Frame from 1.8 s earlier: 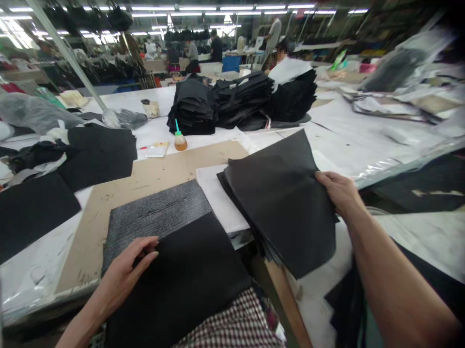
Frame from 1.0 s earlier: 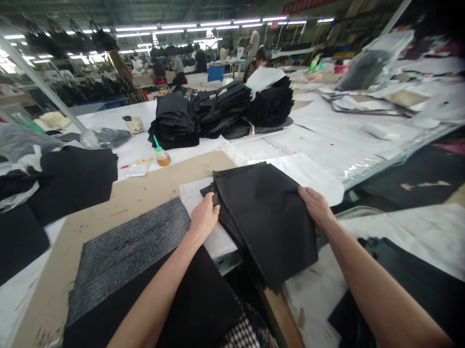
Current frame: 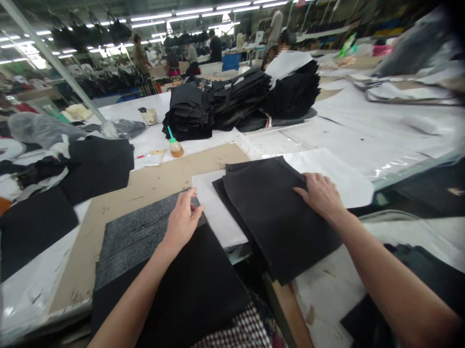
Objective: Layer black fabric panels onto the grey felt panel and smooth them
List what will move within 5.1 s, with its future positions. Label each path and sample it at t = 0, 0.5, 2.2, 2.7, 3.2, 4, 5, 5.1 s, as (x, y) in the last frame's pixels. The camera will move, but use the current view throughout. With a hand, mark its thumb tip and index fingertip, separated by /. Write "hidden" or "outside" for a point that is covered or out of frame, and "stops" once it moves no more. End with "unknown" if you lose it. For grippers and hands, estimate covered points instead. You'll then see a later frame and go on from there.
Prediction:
black fabric panel: (178, 295) (178, 295) (208, 250) (207, 249) (202, 266) (177, 302) (180, 299) (180, 300)
left hand: (200, 207)/(197, 192) (176, 244)/(178, 242) unknown
right hand: (294, 186)/(301, 175) (246, 213)/(241, 201) (192, 244)/(193, 237) (194, 248)/(195, 229) (198, 232)/(196, 231) (202, 235)/(197, 235) (191, 249)/(176, 239) (191, 249)/(176, 241)

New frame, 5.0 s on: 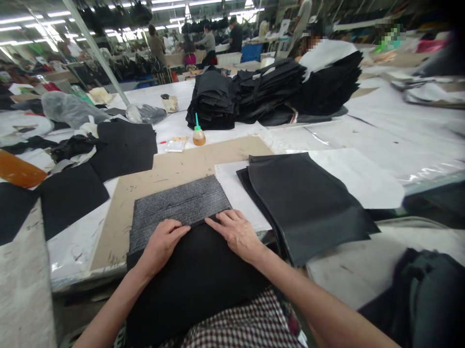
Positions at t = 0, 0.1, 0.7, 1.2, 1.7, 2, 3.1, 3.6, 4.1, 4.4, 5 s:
black fabric panel: (198, 276) (197, 277) (193, 278) (192, 274) (191, 275) (193, 276) (196, 272) (189, 270) (252, 230) (309, 208) (309, 200)
left hand: (182, 233)/(189, 229) (181, 234)/(189, 230) (167, 242)/(175, 235) (156, 252)/(168, 241) (131, 258)/(144, 249) (130, 263)/(143, 249) (155, 255)/(158, 244) unknown
right hand: (221, 229)/(207, 218) (221, 229)/(207, 220) (197, 237)/(186, 229) (184, 240)/(176, 235) (169, 250)/(154, 243) (166, 251)/(153, 244) (216, 229)/(201, 223) (184, 244)/(189, 236) (291, 177)/(286, 187) (337, 176)/(336, 182) (228, 220)/(221, 213)

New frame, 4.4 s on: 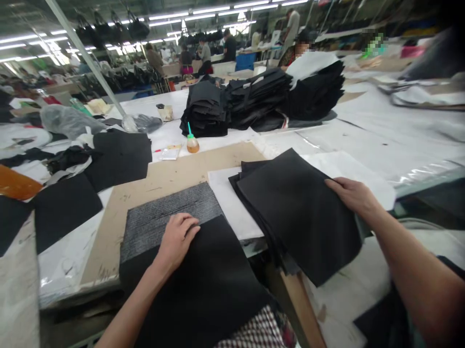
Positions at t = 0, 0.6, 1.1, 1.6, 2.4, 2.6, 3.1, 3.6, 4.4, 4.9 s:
black fabric panel: (196, 290) (199, 288) (200, 286) (198, 281) (196, 291) (192, 293) (185, 294) (183, 291) (172, 292) (171, 294)
left hand: (196, 227)/(198, 224) (207, 233)/(207, 235) (206, 228)/(206, 216) (202, 227)/(208, 224) (190, 234)/(196, 227) (177, 241)/(184, 236) (170, 245)/(180, 237) (140, 259)/(154, 250) (118, 271)/(131, 262) (115, 276)/(126, 264)
right hand: (325, 181)/(325, 186) (217, 228)/(211, 221) (218, 220)/(214, 215) (221, 220)/(216, 221) (213, 232)/(202, 226) (214, 234)/(198, 226) (191, 243)/(181, 236) (190, 244)/(172, 238) (162, 257)/(143, 253) (138, 270)/(130, 263)

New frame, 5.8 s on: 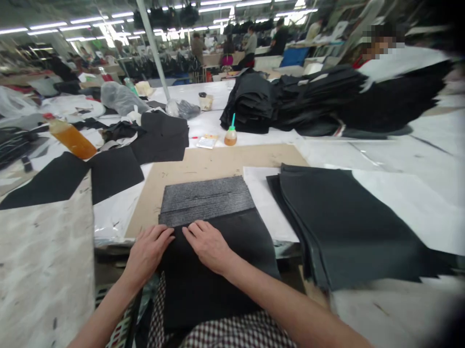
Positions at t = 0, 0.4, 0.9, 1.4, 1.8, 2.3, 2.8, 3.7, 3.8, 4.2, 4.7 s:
black fabric panel: (217, 271) (223, 271) (218, 268) (256, 231) (341, 227) (347, 223) stops
left hand: (173, 239)/(175, 231) (175, 236)/(174, 229) (175, 237)/(174, 221) (179, 218)/(178, 206) (231, 215)/(232, 210) (239, 222)/(239, 224) (243, 214)/(244, 207) (241, 215)/(247, 212) (241, 216)/(247, 212) (230, 218)/(234, 212) (206, 223)/(217, 219)
right hand: (192, 239)/(185, 230) (252, 221)/(247, 218) (215, 231)/(218, 221) (324, 195)/(313, 196) (373, 197)/(379, 201) (262, 218)/(253, 207) (260, 210)/(255, 204) (266, 211)/(258, 211) (265, 211)/(257, 210) (252, 220)/(242, 212) (250, 220)/(237, 212)

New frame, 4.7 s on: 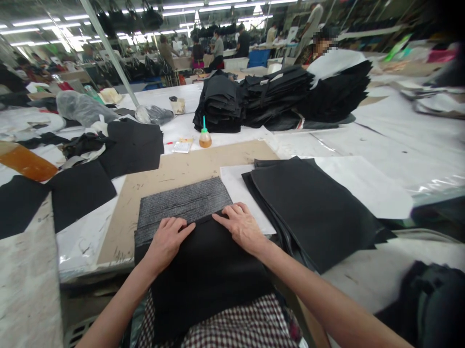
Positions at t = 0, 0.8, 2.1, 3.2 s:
black fabric panel: (207, 271) (199, 272) (196, 275) (200, 276)
left hand: (183, 232)/(194, 225) (159, 243)/(171, 236) (125, 264)/(141, 250) (153, 256)/(150, 248)
right hand: (226, 221)/(213, 215) (201, 232)/(185, 226) (172, 247)/(157, 241) (191, 233)/(194, 229)

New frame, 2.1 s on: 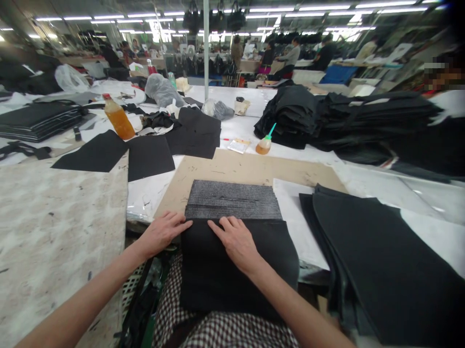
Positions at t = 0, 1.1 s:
left hand: (179, 228)/(193, 223) (207, 233)/(203, 225)
right hand: (221, 232)/(209, 222) (242, 229)/(245, 226)

